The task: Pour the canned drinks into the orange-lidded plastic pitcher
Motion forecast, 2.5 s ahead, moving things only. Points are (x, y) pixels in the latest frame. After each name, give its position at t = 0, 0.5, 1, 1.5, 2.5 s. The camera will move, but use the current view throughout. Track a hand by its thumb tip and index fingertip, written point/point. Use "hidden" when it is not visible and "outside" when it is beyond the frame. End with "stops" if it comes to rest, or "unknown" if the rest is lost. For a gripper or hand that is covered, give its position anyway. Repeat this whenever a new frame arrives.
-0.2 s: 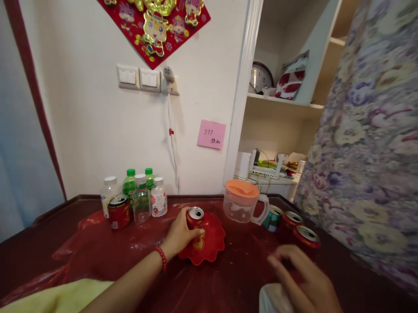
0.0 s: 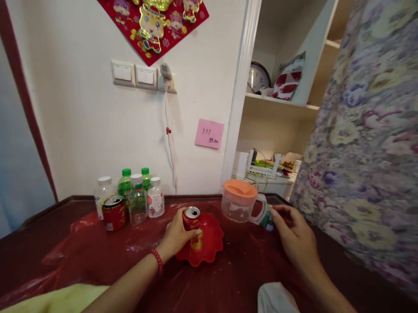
orange-lidded plastic pitcher: (238, 208) (239, 207) (240, 209) (243, 216) (238, 221)
left hand: (199, 230)/(189, 211) (194, 230)/(188, 210) (195, 230)/(190, 211) (190, 235)/(190, 212) (194, 236)/(191, 212)
right hand: (272, 209)/(274, 209) (261, 197)/(256, 203) (267, 203)/(259, 210) (271, 199)/(267, 207) (258, 191)/(264, 205)

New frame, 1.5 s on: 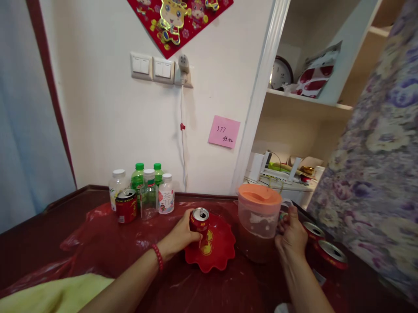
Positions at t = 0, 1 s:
right hand: (291, 207)/(286, 215) (279, 197)/(285, 213)

